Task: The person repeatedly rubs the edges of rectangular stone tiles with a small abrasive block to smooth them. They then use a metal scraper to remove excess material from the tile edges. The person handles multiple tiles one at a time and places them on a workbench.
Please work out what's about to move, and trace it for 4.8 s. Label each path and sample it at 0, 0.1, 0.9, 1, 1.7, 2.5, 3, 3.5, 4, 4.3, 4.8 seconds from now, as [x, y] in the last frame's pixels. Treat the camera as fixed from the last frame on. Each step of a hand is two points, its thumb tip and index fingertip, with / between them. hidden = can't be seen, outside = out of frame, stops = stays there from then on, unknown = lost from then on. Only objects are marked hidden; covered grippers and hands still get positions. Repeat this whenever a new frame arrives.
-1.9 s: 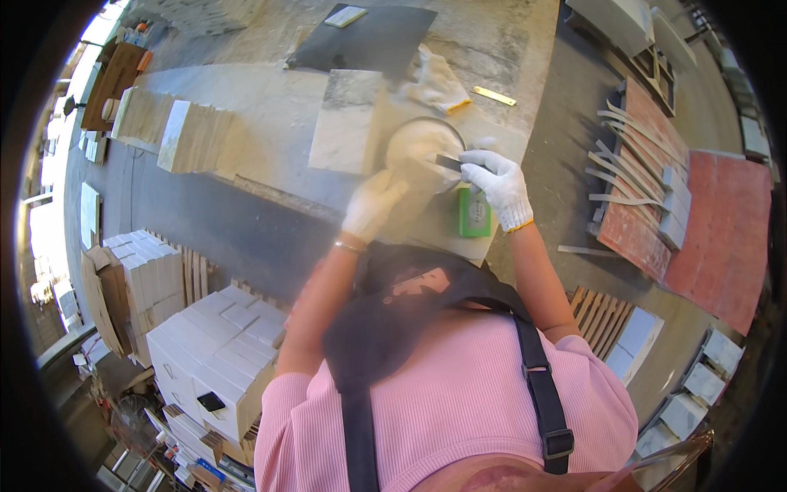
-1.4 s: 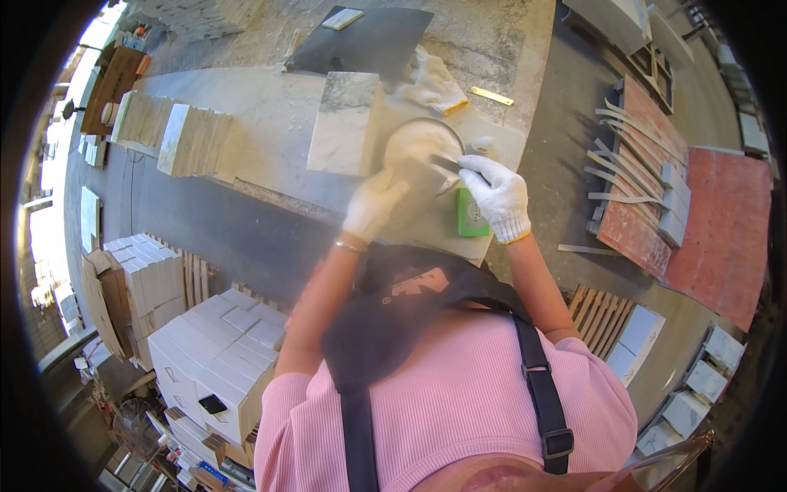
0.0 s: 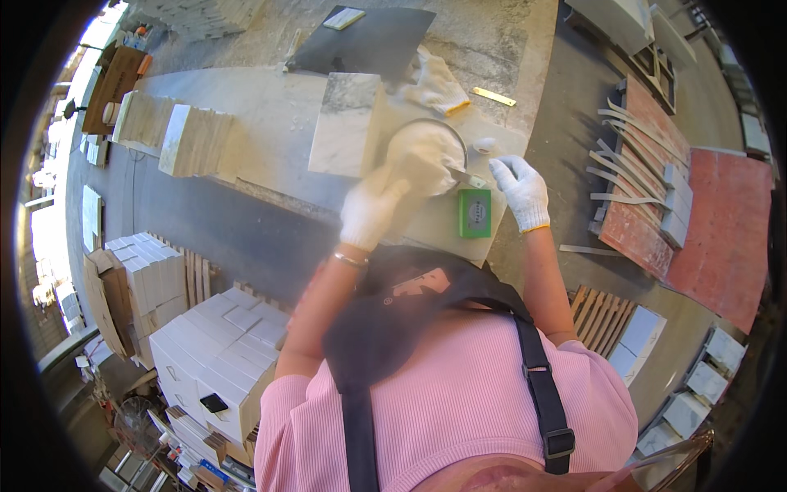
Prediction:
flat metal scraper blade: [469, 178] [469, 178] [469, 178] [469, 178] [469, 178] [469, 178] [469, 178] [469, 178] [457, 171] [455, 169] [443, 163]
small white glue bottle: [483, 145] [483, 145] [484, 170] [483, 171] [476, 175] [476, 175] [498, 150] [493, 153] stops
left hand: [400, 184]/[393, 170] [405, 184]/[402, 177] [418, 189]/[415, 180] [418, 189]/[415, 179] [418, 186]/[414, 184] [418, 186]/[415, 181] [416, 188]/[408, 176] [409, 189]/[398, 178] [411, 190]/[400, 174] [409, 191]/[400, 174] [407, 193]/[402, 181]
right hand: [490, 166]/[496, 162] [496, 160]/[508, 152] [482, 184]/[484, 160] [481, 184]/[483, 164] [479, 190]/[476, 173] [477, 190]/[474, 173] [494, 158]/[500, 140] [500, 163]/[504, 150] [461, 178]/[462, 168] [461, 174]/[461, 167] [461, 173]/[457, 161]

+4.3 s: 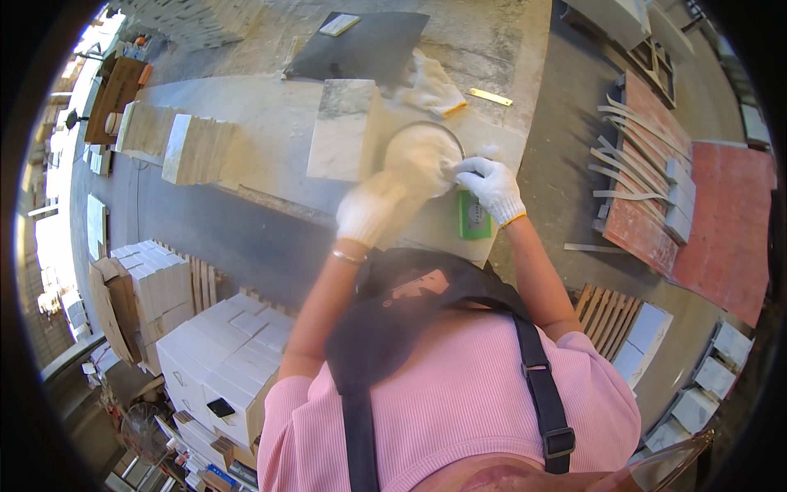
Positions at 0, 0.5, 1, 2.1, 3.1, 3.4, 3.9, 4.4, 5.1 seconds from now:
rectangular marble tile: [402, 203] [402, 201] [411, 191] [353, 144] [357, 147] [357, 148] [356, 147] [352, 147] [348, 152]
flat metal scraper blade: [454, 171] [440, 165] [464, 171] [415, 129] [381, 174] [393, 126] [390, 128] [432, 172] [450, 185]
left hand: [408, 194]/[400, 177] [407, 195]/[402, 184] [411, 186]/[402, 177] [358, 180]/[366, 117] [348, 183]/[363, 117] [346, 183]/[361, 115] [346, 182]/[360, 116] [348, 184]/[361, 115] [356, 192]/[368, 132]
right hand: [460, 175]/[460, 169] [459, 174]/[454, 162] [477, 184]/[476, 167] [440, 144]/[436, 123] [413, 185]/[404, 165] [420, 139]/[413, 120] [419, 144]/[412, 123] [444, 195]/[446, 169] [458, 198]/[474, 178]

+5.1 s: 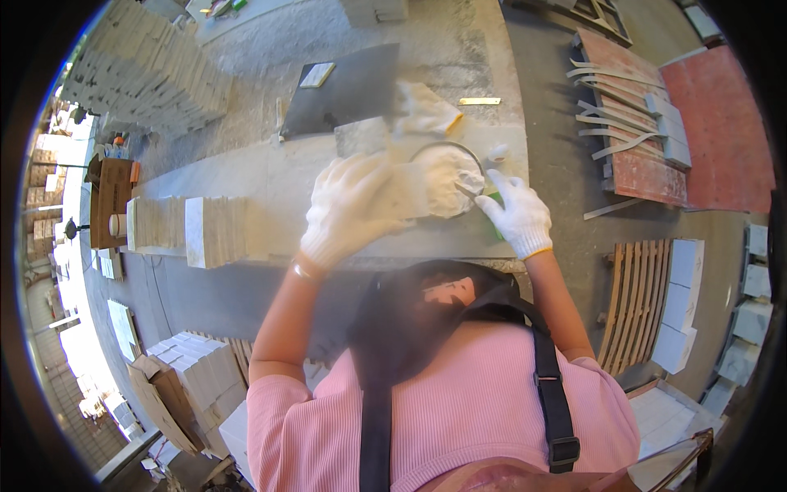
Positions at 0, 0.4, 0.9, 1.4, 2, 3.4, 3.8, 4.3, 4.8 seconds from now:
green abrasive block: [499, 212] [506, 210] [437, 175] [422, 159] [424, 166] [443, 193] [438, 200] [424, 199] [512, 205]
left hand: [393, 228]/[388, 167] [394, 230]/[389, 169] [397, 227]/[395, 174] [405, 222]/[403, 172] [405, 225]/[404, 171] [403, 224]/[399, 175] [403, 224]/[400, 173] [402, 228]/[401, 174] [435, 230]/[435, 168]
right hand: [483, 204]/[491, 181] [498, 228]/[515, 197] [435, 183]/[441, 146] [431, 176]/[445, 126] [440, 195]/[448, 140] [446, 206]/[455, 158] [441, 219]/[449, 165] [433, 216]/[446, 157] [506, 215]/[522, 182]

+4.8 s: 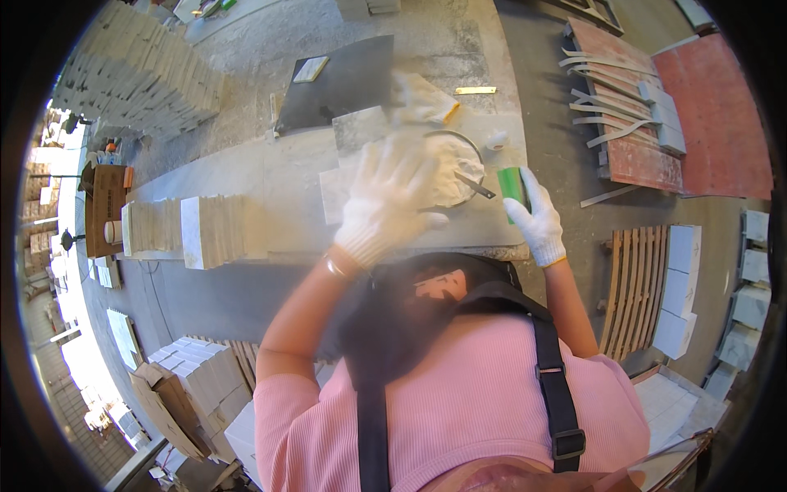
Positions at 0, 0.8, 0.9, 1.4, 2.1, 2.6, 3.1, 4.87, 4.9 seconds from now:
flat metal scraper blade: [475, 186] [471, 178] [471, 179] [441, 155] [422, 163] [436, 139] [428, 161] [432, 174] [432, 177]
left hand: [438, 219]/[436, 157] [404, 217]/[386, 142] [407, 221]/[387, 141] [390, 223]/[386, 146] [386, 226]/[386, 149] [387, 227]/[388, 154] [391, 227]/[392, 154] stops
right hand: [507, 203]/[521, 169] [474, 190]/[478, 183] [475, 193]/[478, 186] [426, 162]/[417, 148] [411, 180]/[392, 160] [424, 163]/[409, 141] [418, 182]/[404, 158] [422, 184]/[408, 160] [422, 189]/[407, 166]

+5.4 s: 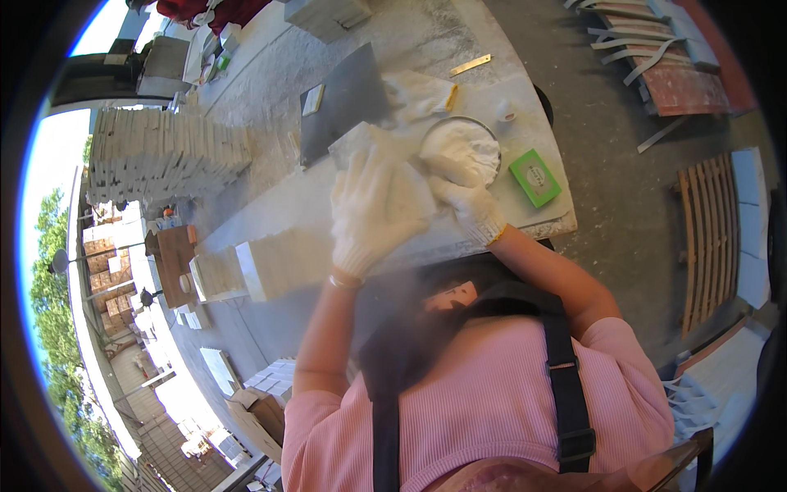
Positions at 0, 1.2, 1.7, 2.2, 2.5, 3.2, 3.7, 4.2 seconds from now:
rectangular marble tile: [385, 199] [381, 204] [389, 199] [397, 191] [389, 198] [444, 234] [460, 233] [477, 213]
flat metal scraper blade: [421, 169] [450, 169] [451, 230] [482, 177] [449, 177] [488, 205] [540, 153] [512, 144]
left hand: [418, 224]/[395, 162] [399, 233]/[377, 202] [401, 223]/[373, 187] [368, 201]/[336, 177] [359, 210]/[329, 182] [437, 248]/[436, 224] [452, 233]/[450, 215] [466, 209]/[463, 192]
right hand: [430, 182]/[415, 160] [478, 174]/[464, 156] [479, 224]/[460, 209] [491, 196]/[485, 179] [436, 199]/[439, 194] [478, 228]/[475, 210] [550, 169]/[544, 164] [531, 148]/[523, 137]

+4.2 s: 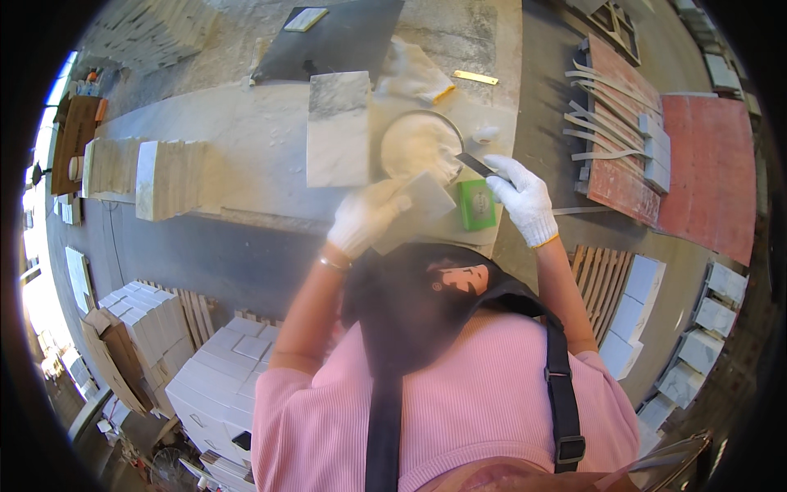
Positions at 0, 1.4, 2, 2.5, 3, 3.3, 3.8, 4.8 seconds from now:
flat metal scraper blade: [476, 165] [447, 163] [440, 157] [444, 160] [442, 159] [438, 170] [452, 160] [466, 169]
small white glue bottle: [487, 133] [487, 133] [487, 133] [487, 133] [487, 133] [487, 133] [487, 133] [498, 152]
right hand: [491, 177]/[488, 165] [465, 167]/[460, 157] [453, 160]/[450, 152] [460, 165]/[455, 154] [464, 164]/[458, 152] [459, 174]/[453, 164] [466, 163]/[464, 154] [491, 165]/[491, 144]

